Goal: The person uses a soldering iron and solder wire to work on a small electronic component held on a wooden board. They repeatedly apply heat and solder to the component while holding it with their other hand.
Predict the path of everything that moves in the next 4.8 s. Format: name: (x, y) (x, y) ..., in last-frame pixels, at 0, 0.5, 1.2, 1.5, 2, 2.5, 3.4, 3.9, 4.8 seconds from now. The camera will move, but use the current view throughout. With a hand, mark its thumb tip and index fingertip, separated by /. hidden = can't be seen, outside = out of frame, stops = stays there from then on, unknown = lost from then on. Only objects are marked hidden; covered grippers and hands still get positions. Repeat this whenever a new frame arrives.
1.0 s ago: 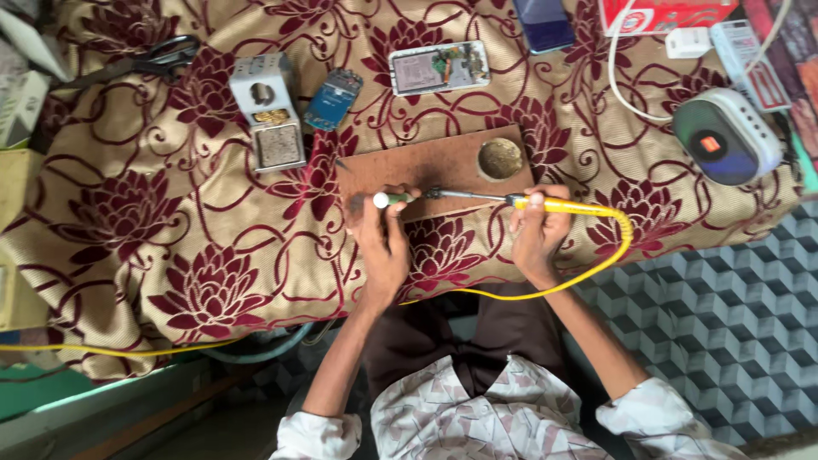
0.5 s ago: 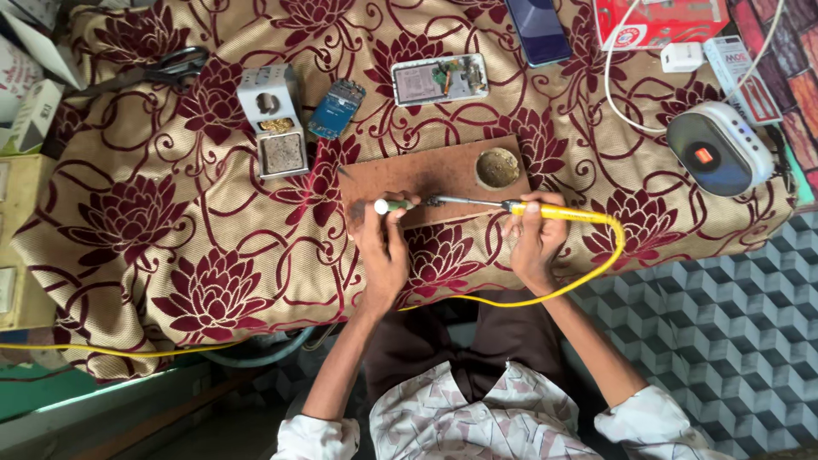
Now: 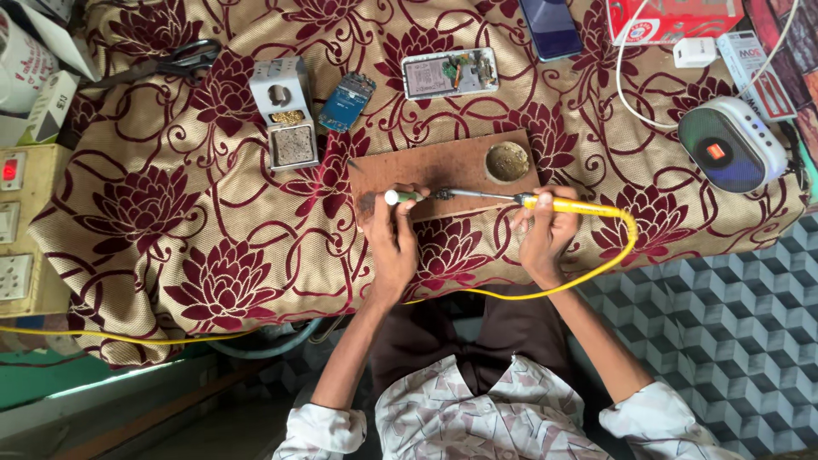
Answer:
left hand: (404, 200)/(408, 195) (405, 200)/(411, 198) (402, 200)/(409, 196) (403, 200)/(408, 196) (403, 199)/(408, 196) (401, 199)/(407, 195) (401, 199)/(406, 197) (393, 200)/(399, 195) (389, 203)/(389, 195)

